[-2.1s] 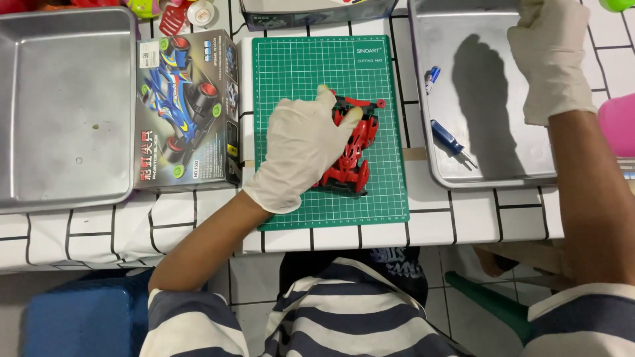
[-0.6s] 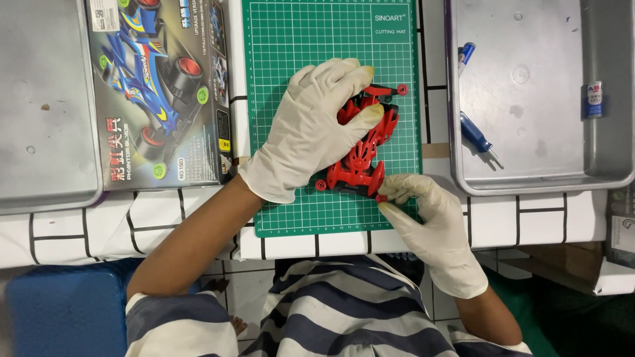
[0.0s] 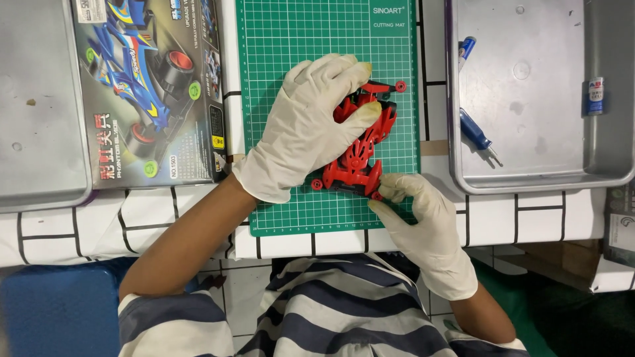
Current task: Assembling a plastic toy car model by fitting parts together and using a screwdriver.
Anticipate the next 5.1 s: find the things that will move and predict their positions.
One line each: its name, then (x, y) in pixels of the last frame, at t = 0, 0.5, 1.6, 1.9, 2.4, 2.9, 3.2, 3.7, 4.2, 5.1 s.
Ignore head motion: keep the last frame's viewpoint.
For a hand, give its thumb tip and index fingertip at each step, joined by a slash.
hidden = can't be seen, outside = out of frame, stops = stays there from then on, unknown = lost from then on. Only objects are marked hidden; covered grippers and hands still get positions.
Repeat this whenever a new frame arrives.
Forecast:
red and black toy car: (357, 140) (356, 142) (363, 151) (363, 152) (360, 152) (361, 153) (367, 145) (371, 144) (347, 169) (345, 171)
small red guide roller: (376, 196) (373, 200) (373, 200) (373, 200) (373, 200) (373, 200) (375, 197) (335, 196) (277, 204) (284, 214)
left hand: (375, 105)/(368, 74) (376, 106)/(372, 75) (381, 118)/(385, 76) (378, 125)/(380, 88) (378, 120)/(379, 86) (382, 113)/(378, 62) (379, 129)/(332, 131) (377, 176)/(360, 104) (325, 184)/(337, 154) (318, 204)/(337, 151)
right hand: (373, 203)/(385, 181) (438, 204)/(452, 187) outside outside (616, 22)/(598, 27) (588, 23)/(585, 18) (587, 16)/(569, 16) (480, 112)/(483, 98) (396, 202)/(401, 202) (394, 194)/(400, 194)

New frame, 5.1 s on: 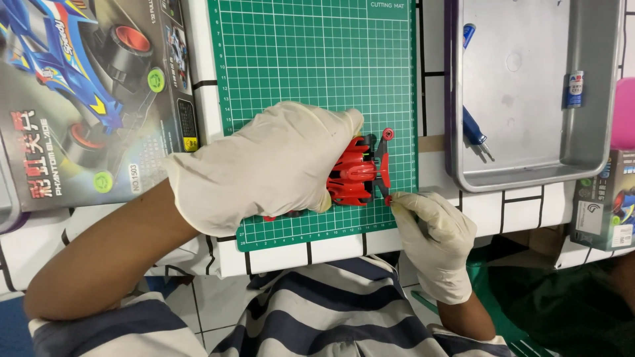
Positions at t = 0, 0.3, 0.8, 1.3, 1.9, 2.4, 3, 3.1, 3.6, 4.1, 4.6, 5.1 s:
right hand: (393, 197)/(401, 199) (395, 197)/(403, 199) (393, 200)/(397, 200) (396, 198)/(398, 199) (397, 198)/(399, 196) (394, 200)/(401, 192) (400, 195)/(396, 194) (398, 194)/(396, 193) (411, 197)/(401, 190) (404, 194)/(393, 195) (406, 192)/(393, 196) (401, 189)/(389, 193)

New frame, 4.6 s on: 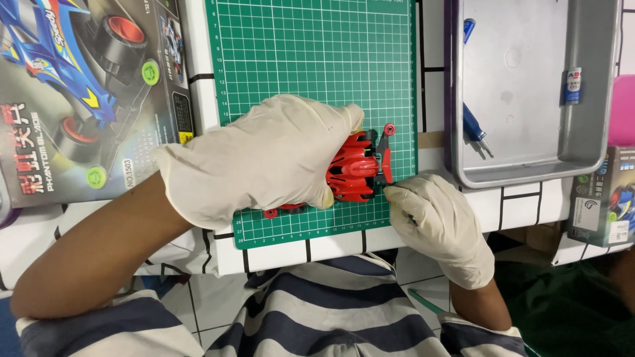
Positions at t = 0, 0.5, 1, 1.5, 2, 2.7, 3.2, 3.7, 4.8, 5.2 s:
red and black toy car: (343, 173) (343, 172) (343, 172) (343, 174) (343, 173) (343, 172) (343, 173) (355, 167) (359, 175) (354, 191)
left hand: (319, 214)/(335, 147) (320, 212)/(334, 144) (317, 211)/(333, 154) (320, 212)/(330, 151) (318, 209)/(334, 148) (318, 208)/(334, 154) (324, 217)/(327, 150) (371, 218)/(351, 130) (334, 180)/(408, 122) (347, 202)/(382, 138)
right hand: (406, 190)/(393, 193) (401, 186)/(389, 190) (407, 195)/(399, 190) (408, 192)/(394, 196) (405, 199)/(397, 191) (401, 194)/(398, 192) (403, 199)/(405, 195) (544, 84)/(542, 72) unknown

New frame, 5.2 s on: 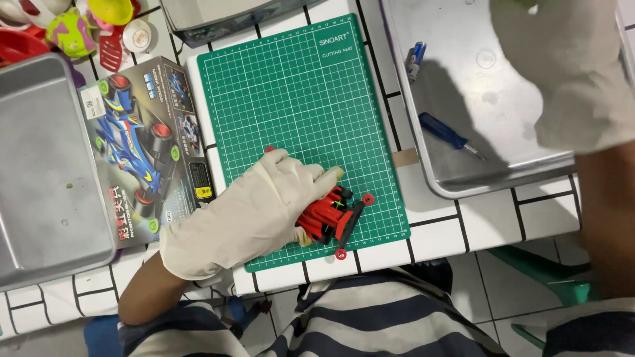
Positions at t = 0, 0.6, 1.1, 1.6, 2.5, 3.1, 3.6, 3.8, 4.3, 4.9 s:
red and black toy car: (317, 213) (320, 219) (329, 222) stops
left hand: (318, 224)/(330, 166) (294, 192)/(309, 180) (302, 196)/(305, 191) (297, 197)/(299, 197) (295, 204)/(298, 190) (290, 214)/(298, 191) (307, 218)/(303, 189) (300, 216)/(305, 191) (297, 213)/(302, 189) (300, 215)/(303, 198)
right hand: (490, 20)/(480, 8) (380, 201)/(380, 212) (379, 201)/(385, 210) (373, 205)/(382, 216) (387, 203)/(390, 219) (385, 197)/(351, 184) (379, 199)/(370, 209) (381, 201)/(373, 209) (379, 202)/(372, 208) (386, 199)/(379, 210)

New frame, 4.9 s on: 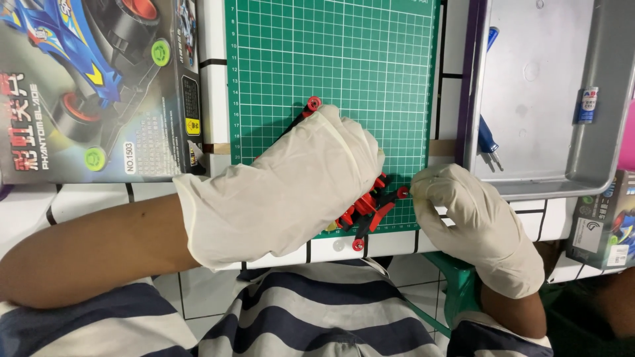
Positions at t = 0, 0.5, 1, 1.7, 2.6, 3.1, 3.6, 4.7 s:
red and black toy car: (361, 204) (362, 204) (360, 204) (382, 195) (375, 173) (381, 171) (361, 147) (360, 145)
small red guide roller: hidden hidden hidden hidden (382, 103) (392, 112) (409, 123) (396, 119)
left hand: (320, 187)/(332, 168) (318, 187)/(333, 166) (315, 188)/(328, 165) (353, 211)/(391, 135) (311, 212)/(381, 169) (396, 192)/(338, 137) (330, 168)/(350, 135) (285, 121)/(315, 140)
right hand: (426, 191)/(426, 203) (415, 193)/(419, 208) (412, 204)/(409, 201) (594, 151)/(600, 144) (568, 9)/outside (590, 6)/outside (611, 37)/(603, 4) (409, 183)/(403, 180)

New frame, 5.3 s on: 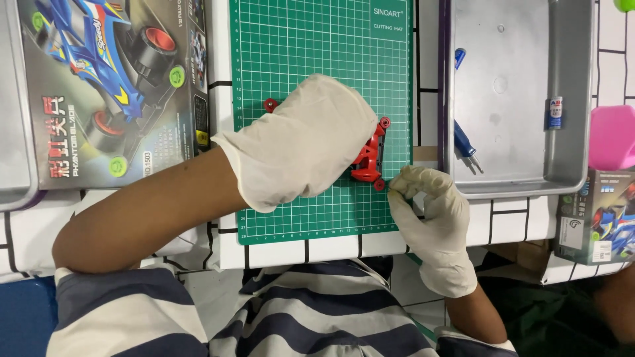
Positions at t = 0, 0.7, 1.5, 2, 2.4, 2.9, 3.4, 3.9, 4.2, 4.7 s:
left hand: (301, 137)/(327, 155) (313, 158)/(326, 151) (301, 168)/(308, 174) (303, 184)/(309, 173) (321, 173)/(322, 167) (319, 162)/(324, 164) (319, 159)/(320, 166) (317, 168)/(319, 167) (317, 178)/(320, 170) (319, 170)/(321, 166)
right hand: (396, 193)/(410, 178) (391, 185)/(402, 175) (393, 178)/(392, 179) (395, 181)/(383, 178) (394, 177)/(376, 173) (394, 179)/(381, 176) (394, 183)/(389, 179) (395, 178)/(386, 184) (392, 178)/(386, 185) (387, 183)/(386, 179)

